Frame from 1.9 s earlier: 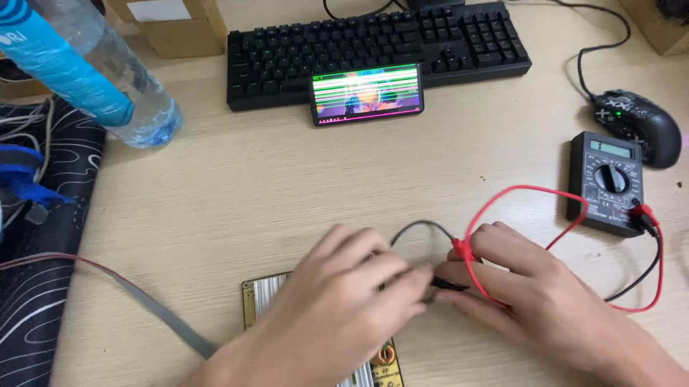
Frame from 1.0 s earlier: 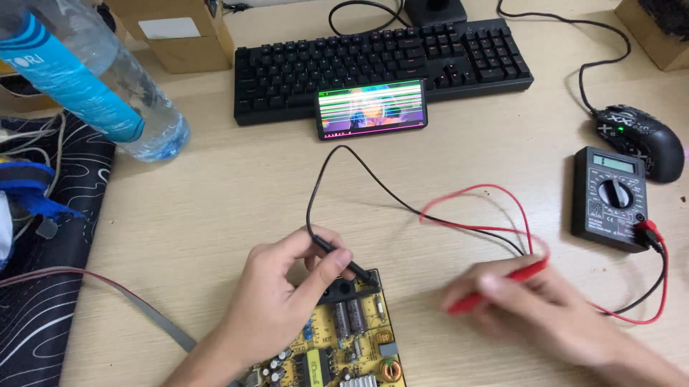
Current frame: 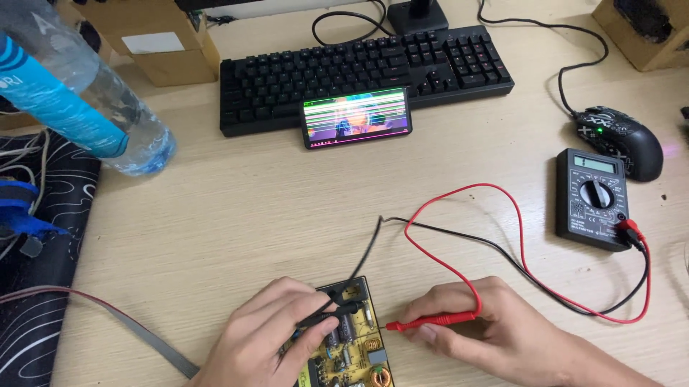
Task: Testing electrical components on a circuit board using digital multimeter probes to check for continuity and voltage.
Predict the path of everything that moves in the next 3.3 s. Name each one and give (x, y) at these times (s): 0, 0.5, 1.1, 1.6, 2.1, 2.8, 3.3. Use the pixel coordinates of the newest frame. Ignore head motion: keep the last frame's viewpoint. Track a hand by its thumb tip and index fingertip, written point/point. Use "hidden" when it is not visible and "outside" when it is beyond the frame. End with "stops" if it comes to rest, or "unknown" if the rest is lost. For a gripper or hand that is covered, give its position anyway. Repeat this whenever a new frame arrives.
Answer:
red multimeter probe: (433, 320) (428, 322) (426, 324) (426, 323) (425, 323) (426, 322) (683, 160)
left hand: (332, 322)/(327, 303) (323, 325)/(340, 299) stops
right hand: (419, 332)/(399, 328) (416, 334)/(392, 327) (417, 334)/(388, 325) (417, 333)/(391, 326) (416, 332)/(389, 324) (417, 334)/(392, 327) (609, 170)/(641, 160)

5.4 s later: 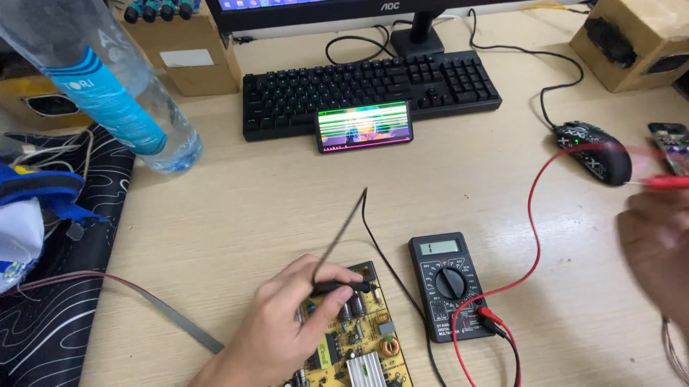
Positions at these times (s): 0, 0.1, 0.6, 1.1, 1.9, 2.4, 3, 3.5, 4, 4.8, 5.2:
red multimeter probe: (670, 183) (612, 218) (433, 322) (430, 316) (427, 313) (427, 312) (429, 312) (429, 313) (430, 313) (428, 307) (428, 305)
right hand: (688, 185)/(678, 182) (634, 215)/(622, 218) (449, 337)/(434, 322) (449, 327)/(431, 311) (443, 328)/(424, 309) (441, 327)/(426, 309) (440, 324)/(424, 305) (439, 324)/(424, 306) (438, 327)/(425, 308) (439, 314)/(426, 307) (441, 314)/(424, 305)

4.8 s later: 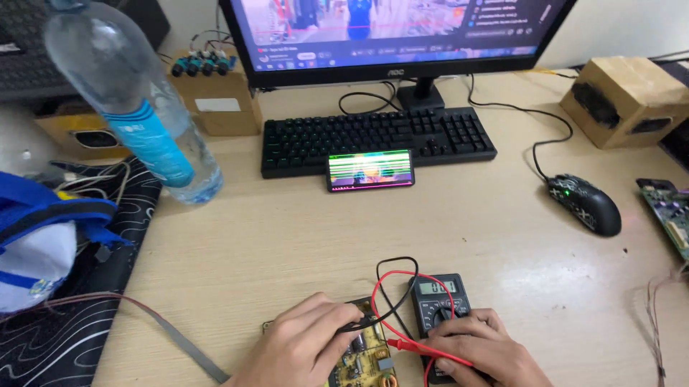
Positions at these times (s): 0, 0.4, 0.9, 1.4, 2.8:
black multimeter probe: (353, 326) (355, 323) (351, 333) (456, 374) (470, 371)
red multimeter probe: (427, 350) (428, 349) (492, 353) (476, 376) (483, 358)
yellow and green power supply circuit board: (336, 363) (336, 363) (336, 363) (336, 363) (310, 367)
left hand: (356, 331)/(358, 315) (357, 329)/(359, 315) (370, 337)/(366, 337) outside (306, 289)/(303, 326)
right hand: (438, 359)/(426, 351) (440, 359)/(424, 349) (494, 328)/(486, 360) (444, 386)/outside (475, 330)/(464, 349)

